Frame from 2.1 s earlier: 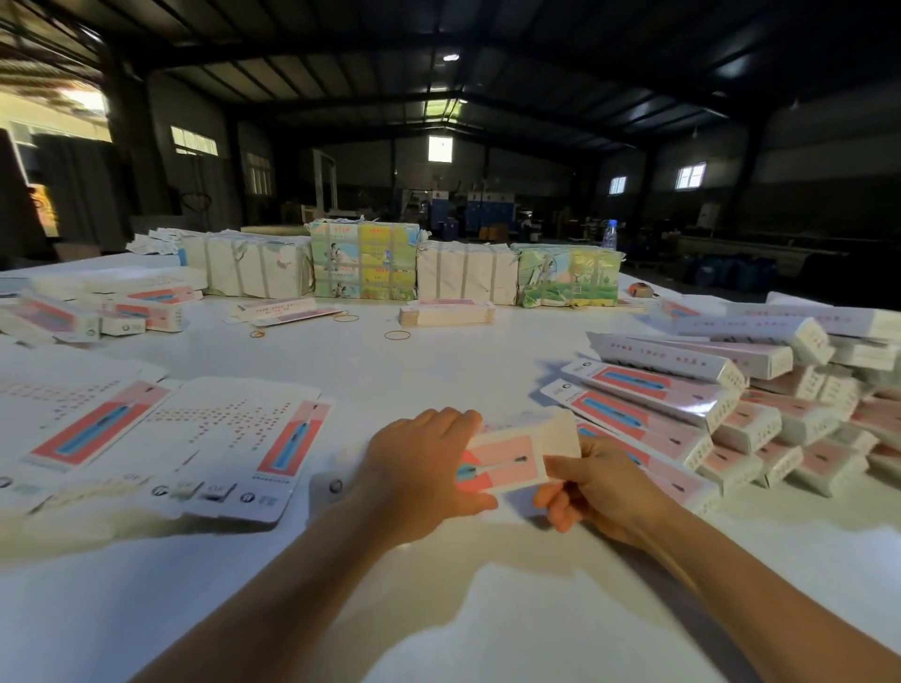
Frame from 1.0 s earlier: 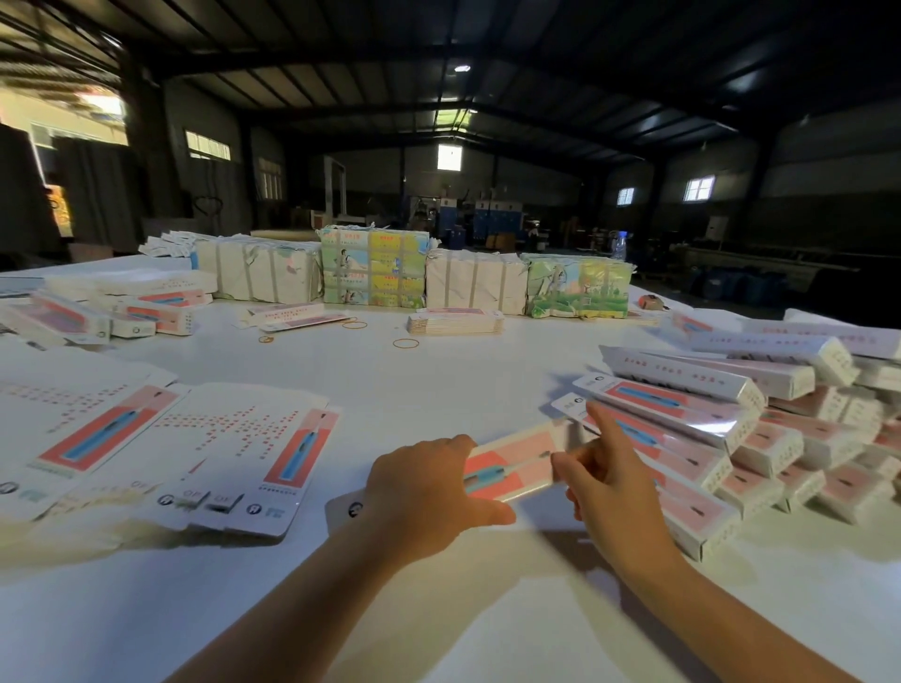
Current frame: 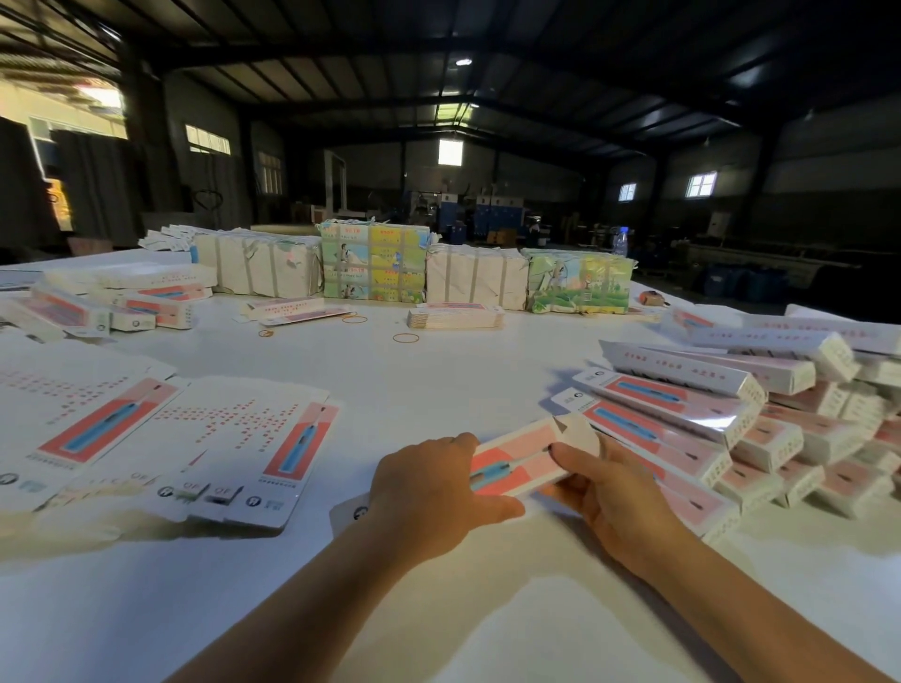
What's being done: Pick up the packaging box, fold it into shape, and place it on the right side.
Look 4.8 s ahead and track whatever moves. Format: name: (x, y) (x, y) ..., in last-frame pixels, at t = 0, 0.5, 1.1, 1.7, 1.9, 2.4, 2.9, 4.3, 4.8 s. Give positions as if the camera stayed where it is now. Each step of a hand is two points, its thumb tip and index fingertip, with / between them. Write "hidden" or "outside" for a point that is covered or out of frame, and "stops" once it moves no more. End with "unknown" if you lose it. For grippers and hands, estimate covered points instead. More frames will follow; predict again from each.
pink and white toothbrush box: (481, 473) (473, 472) (477, 466) (483, 466) (483, 468) (484, 464) (724, 317) hidden hidden
pink and white toothbrush box: (99, 421) (99, 421) (99, 421) (99, 421) (99, 421) (99, 421) hidden (65, 419) (145, 390)
left hand: (524, 495)/(481, 450) (514, 490)/(476, 440) (515, 486)/(480, 435) (521, 484)/(478, 438) (521, 485)/(478, 435) (511, 488)/(483, 413) (529, 496)/(513, 486) (119, 433)/(36, 400) (149, 345)/(160, 342)
right hand: (549, 450)/(543, 434) (549, 447)/(526, 443) (570, 442)/(536, 444) (545, 442)/(528, 438) (533, 454)/(525, 446) (529, 488)/(523, 418) (746, 338)/(739, 330) unknown

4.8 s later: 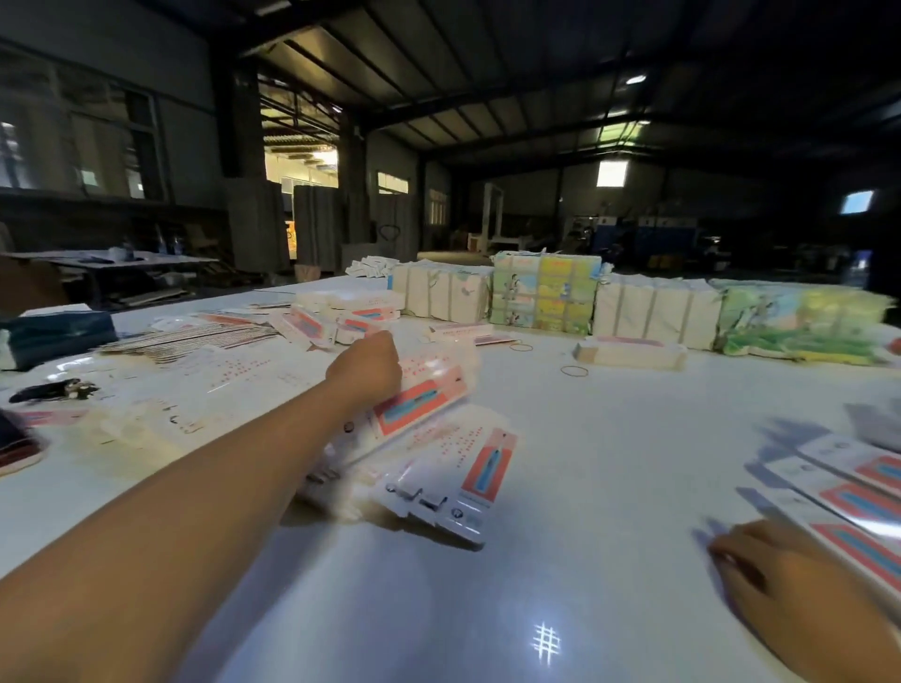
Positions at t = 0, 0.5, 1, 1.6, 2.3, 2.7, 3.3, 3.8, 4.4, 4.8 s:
pink and white toothbrush box: (401, 404) (729, 563) (706, 542) (681, 505) (700, 538) (692, 534) (680, 530) (679, 533) (675, 523) (665, 535)
left hand: (387, 363)/(394, 361) (692, 517)/(673, 532) (736, 593)/(691, 485) (717, 546)/(667, 488) (757, 590)/(686, 505) (742, 577)/(685, 512) (722, 566)/(676, 502) (720, 568)/(682, 485) (724, 557)/(664, 486) (698, 581)/(669, 501)
right hand: (708, 531)/(710, 562) (817, 529)/(812, 542) (790, 536)/(775, 533) (783, 508)/(764, 499) (778, 517)/(763, 506) (758, 517)/(761, 498) (773, 514)/(742, 506) (793, 523)/(765, 535) (761, 516)/(778, 471) (719, 565)/(739, 461)

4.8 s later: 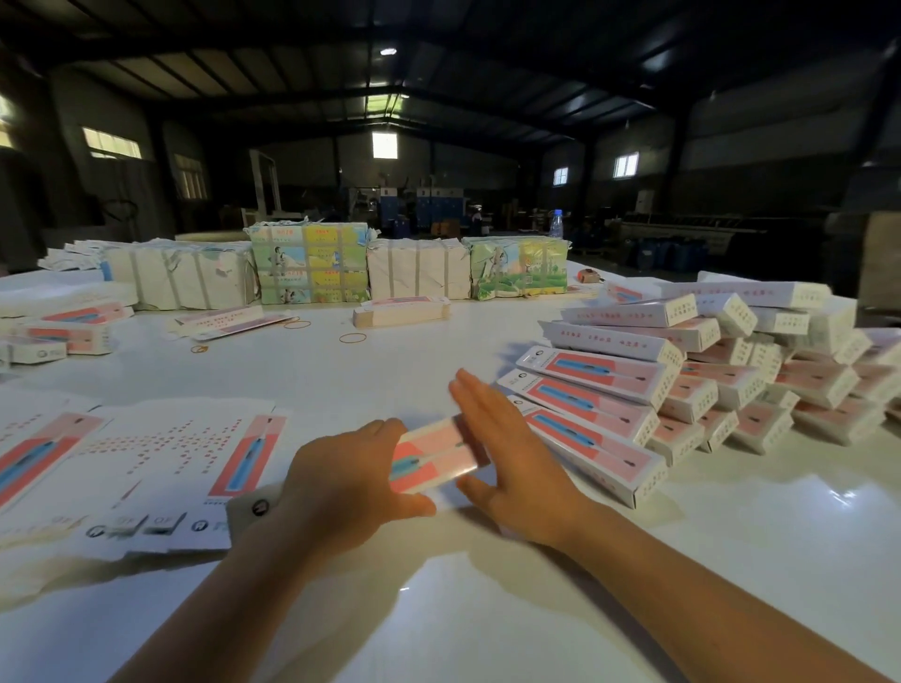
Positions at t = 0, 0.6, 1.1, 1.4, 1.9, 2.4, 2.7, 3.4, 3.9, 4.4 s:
pink and white toothbrush box: (403, 466) (632, 223) (658, 302) stops
pink and white toothbrush box: (25, 456) (25, 456) (25, 456) (25, 456) (25, 456) (5, 458) (224, 379) (437, 460) (427, 460) (425, 453)
left hand: (435, 494)/(409, 435) (461, 518)/(455, 517) (457, 521)/(451, 518) (467, 503)/(461, 487) (116, 402)/(31, 389) (1, 449)/outside (169, 345)/(202, 336) (438, 459)/(425, 428) (469, 504)/(441, 407) (460, 486)/(434, 419)
right hand: (447, 474)/(444, 384) (671, 238)/(676, 225) (577, 252)/(572, 233) (469, 463)/(467, 473) (449, 455)/(466, 477) (460, 458)/(467, 477) (469, 485)/(469, 493) (504, 437)/(484, 434) (499, 449)/(483, 449) (515, 462)/(510, 473)

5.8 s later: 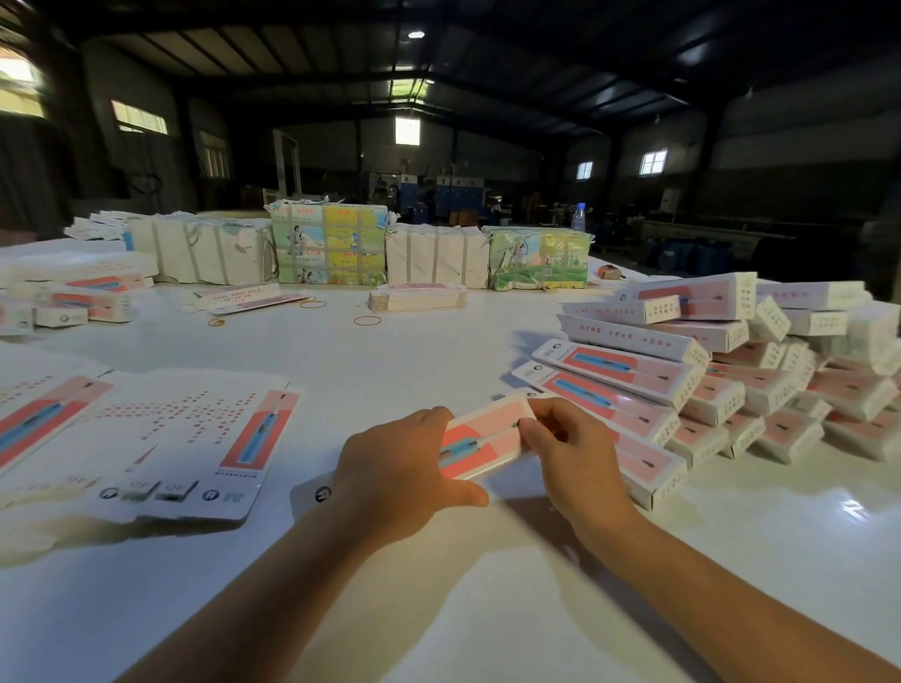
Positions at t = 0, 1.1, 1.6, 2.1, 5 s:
left hand: (491, 483)/(454, 429) (484, 465)/(452, 405) (486, 465)/(455, 395) (478, 458)/(444, 400) unknown
right hand: (520, 413)/(511, 414) (528, 406)/(510, 397) (540, 407)/(512, 416) (501, 426)/(492, 408) unknown

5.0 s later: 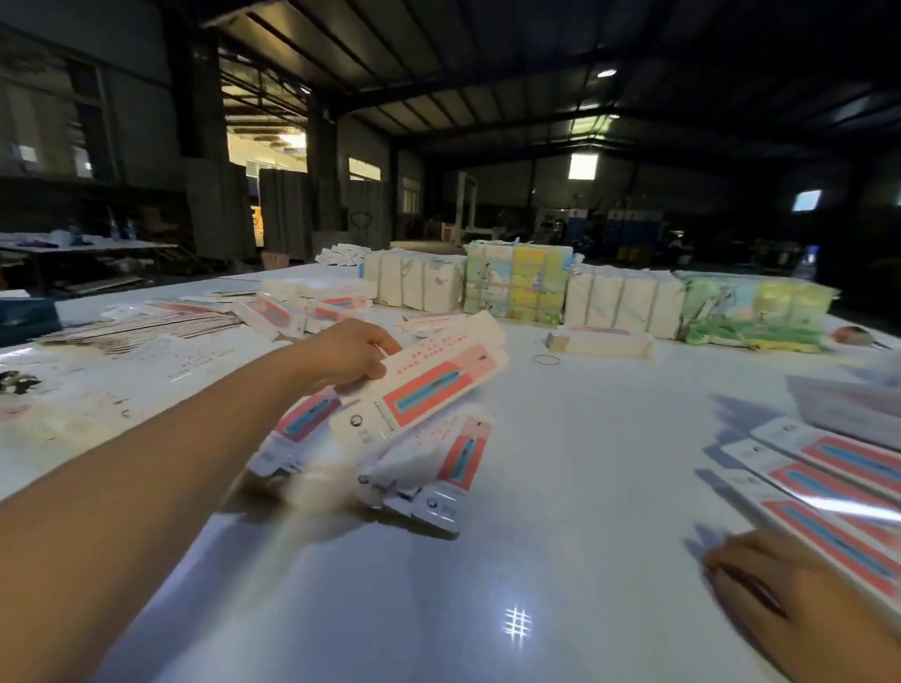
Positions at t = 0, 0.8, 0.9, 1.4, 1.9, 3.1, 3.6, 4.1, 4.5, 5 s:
pink and white toothbrush box: hidden (682, 533) (681, 531) (691, 546) (680, 523) (678, 531) (683, 532) (686, 533) (687, 534) (634, 519)

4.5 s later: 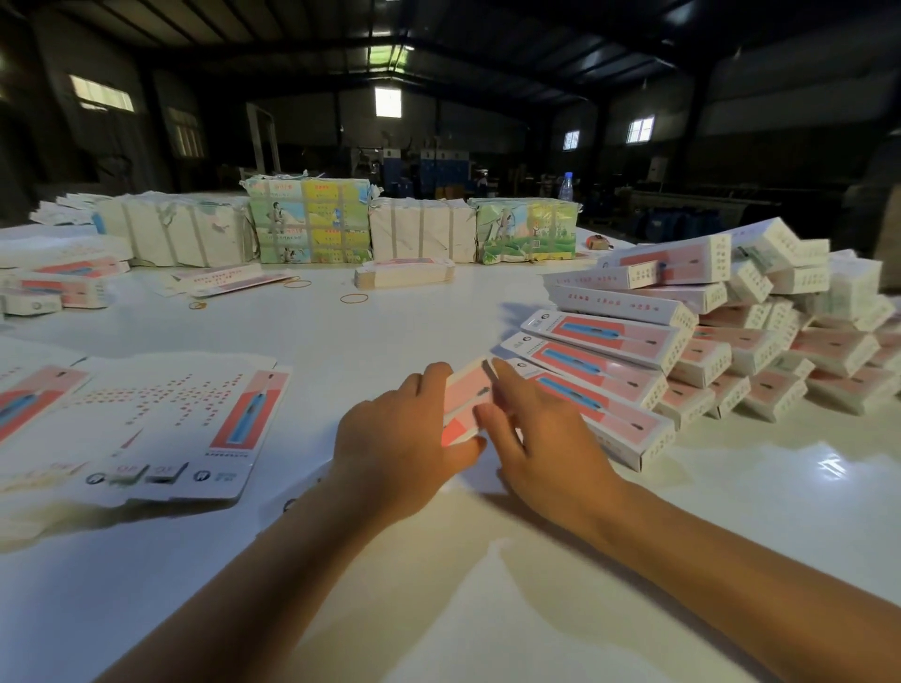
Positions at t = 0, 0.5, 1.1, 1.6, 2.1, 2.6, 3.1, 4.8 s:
pink and white toothbrush box: (446, 420) (406, 422) (411, 422) (405, 425) (401, 430) (387, 423) (453, 340) hidden
left hand: (489, 418)/(454, 367) (452, 421)/(428, 372) (466, 415)/(436, 364) (463, 421)/(432, 360) (476, 405)/(437, 368) (452, 422)/(421, 361) (461, 408)/(420, 339) unknown
right hand: (482, 395)/(471, 379) (481, 382)/(471, 356) (500, 371)/(475, 357) (481, 391)/(463, 369) (479, 385)/(474, 388) (461, 412)/(439, 375) (508, 363)/(498, 314) unknown

